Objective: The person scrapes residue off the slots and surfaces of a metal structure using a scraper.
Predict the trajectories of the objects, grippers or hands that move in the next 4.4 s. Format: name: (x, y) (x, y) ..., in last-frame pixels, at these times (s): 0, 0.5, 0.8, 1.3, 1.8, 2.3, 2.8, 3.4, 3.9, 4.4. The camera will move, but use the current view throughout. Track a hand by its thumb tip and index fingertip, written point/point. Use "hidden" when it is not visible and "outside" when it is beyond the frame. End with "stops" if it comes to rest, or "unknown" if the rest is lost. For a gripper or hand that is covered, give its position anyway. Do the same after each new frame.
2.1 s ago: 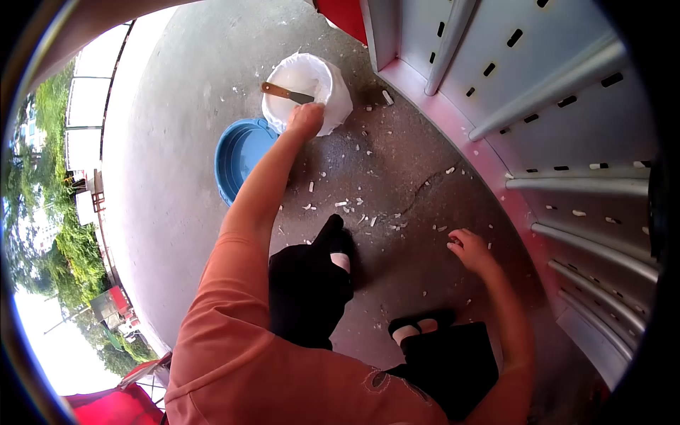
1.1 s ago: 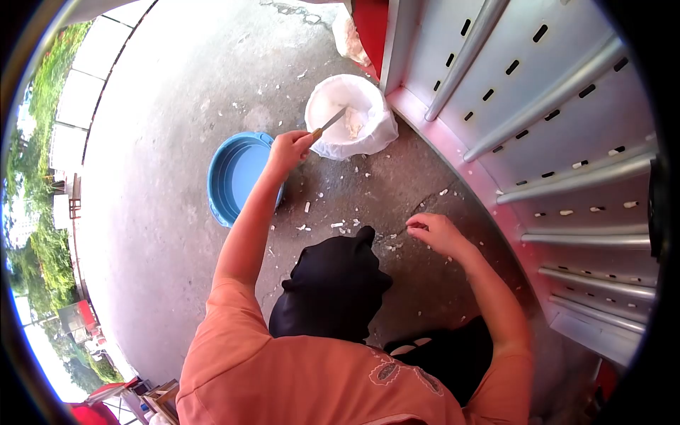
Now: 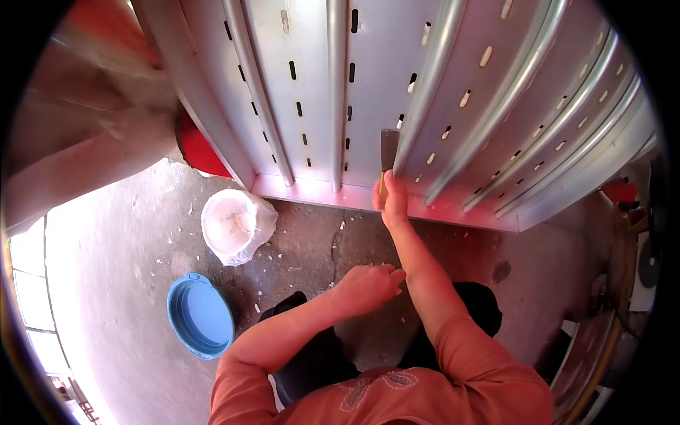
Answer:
metal scraper with wooden handle: (387, 170) (390, 159) (388, 164) (388, 170) (384, 175) (393, 139) (398, 141) (409, 92) stops
left hand: (396, 293)/(399, 276) (396, 298)/(395, 285) (396, 299)/(395, 284) (394, 301)/(393, 285) (387, 308)/(388, 290) (386, 306)/(387, 288) (384, 308)/(385, 290) (385, 303)/(386, 286) (385, 308)/(387, 290) (380, 307)/(382, 287)
right hand: (391, 170)/(380, 189) (393, 164)/(382, 184) (395, 162)/(379, 181) (399, 174)/(378, 190) (393, 176)/(377, 191) (404, 143)/(387, 160) (406, 146)/(392, 161) (418, 101)/(402, 119) (424, 98)/(405, 116) (415, 102)/(403, 117)

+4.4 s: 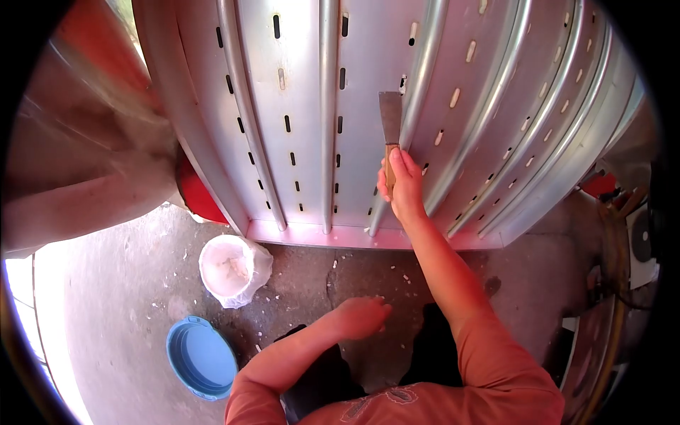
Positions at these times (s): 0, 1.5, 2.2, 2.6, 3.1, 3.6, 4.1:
metal scraper with wooden handle: (391, 143) (406, 80) (409, 78) (418, 61) (418, 44) (414, 18) (416, 24)
right hand: (396, 148)/(386, 162) (412, 81)/(400, 101) (411, 84)/(400, 97) (423, 64)/(412, 78) (424, 43)/(412, 62) (417, 17)/(408, 35) (427, 21)/(415, 37)

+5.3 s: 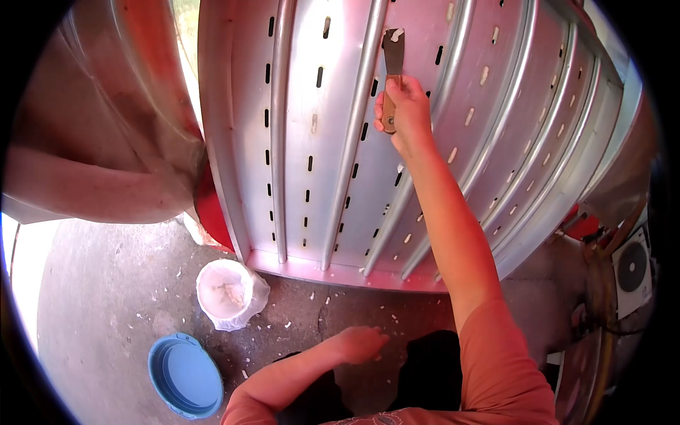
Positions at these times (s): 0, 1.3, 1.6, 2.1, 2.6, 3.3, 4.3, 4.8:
metal scraper with wooden handle: (393, 78) (384, 122) (381, 130) (384, 142) (374, 230) (377, 240) (379, 251) (354, 247)
right hand: (391, 81)/(387, 82) (385, 133)/(376, 134) (378, 136)/(374, 134) (378, 153)/(377, 150) (374, 232)/(367, 242) (380, 243)/(371, 251) (382, 256)/(374, 267) (347, 258)/(348, 258)

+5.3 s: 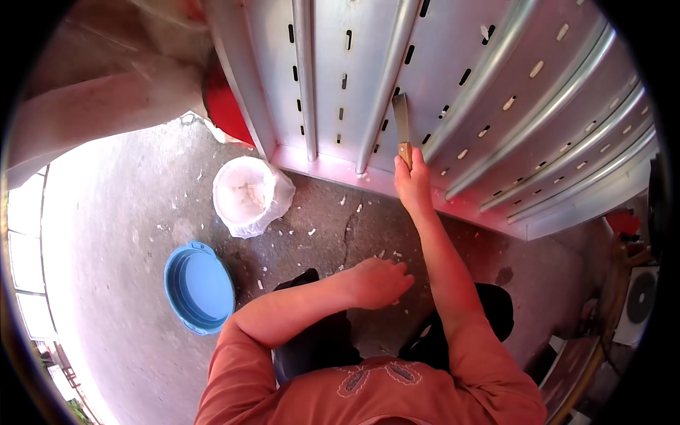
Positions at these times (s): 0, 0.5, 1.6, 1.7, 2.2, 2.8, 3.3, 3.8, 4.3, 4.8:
metal scraper with wooden handle: (405, 142) (421, 166) (349, 54) (345, 56) (337, 47) (338, 45) (344, 45) (344, 35) (368, 40) (357, 32)
right hand: (397, 157)/(401, 156) (427, 168)/(412, 178) (353, 66)/(343, 74) (348, 68)/(338, 76) (339, 56)/(330, 65) (349, 51)/(332, 64) (357, 51)/(339, 66) (355, 40)/(338, 54) (364, 51)/(366, 63) (369, 36)/(354, 56)

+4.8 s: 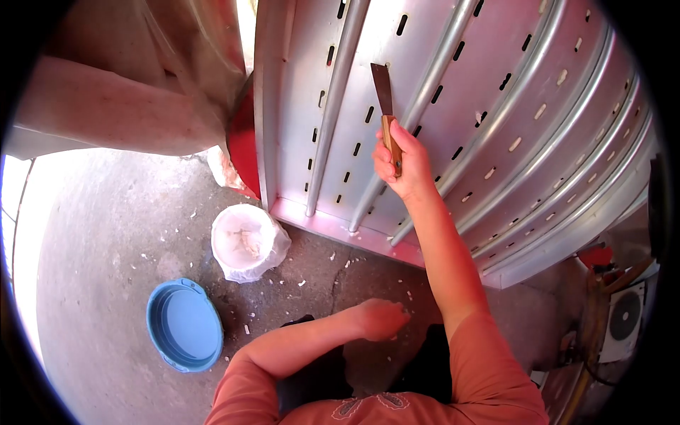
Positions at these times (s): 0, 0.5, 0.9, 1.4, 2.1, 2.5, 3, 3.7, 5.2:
metal scraper with wooden handle: (388, 116) (386, 110) (380, 108) (412, 19) (417, 6) (440, 10) (433, 5) (418, 0) (378, 111)
right hand: (397, 120)/(382, 135) (395, 119)/(377, 128) (390, 120)/(375, 125) (409, 27)/(400, 34) (428, 8)/(404, 22) (445, 8)/(423, 22) (446, 4)/(414, 12) outside/(401, 7) (389, 115)/(369, 133)

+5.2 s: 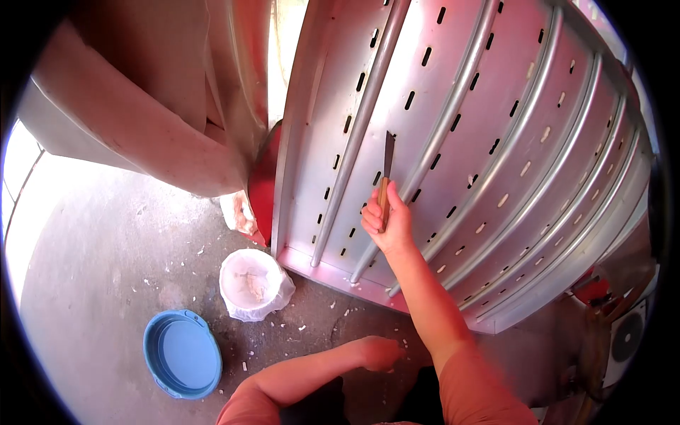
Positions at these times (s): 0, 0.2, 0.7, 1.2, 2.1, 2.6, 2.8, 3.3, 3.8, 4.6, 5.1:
metal scraper with wooden handle: (386, 178) (405, 137) (506, 129) (525, 117) (527, 100) (528, 87) (527, 103) (513, 38) (509, 43) (506, 94) (480, 122)
right hand: (395, 182)/(377, 196) (405, 144)/(393, 151) (507, 134)/(492, 136) (528, 120)/(516, 129) (526, 100)/(516, 111) (530, 87)/(518, 98) (529, 104)/(517, 114) (511, 38)/(506, 43) (510, 43)/(502, 49) (507, 94)/(498, 102) (479, 125)/(471, 130)

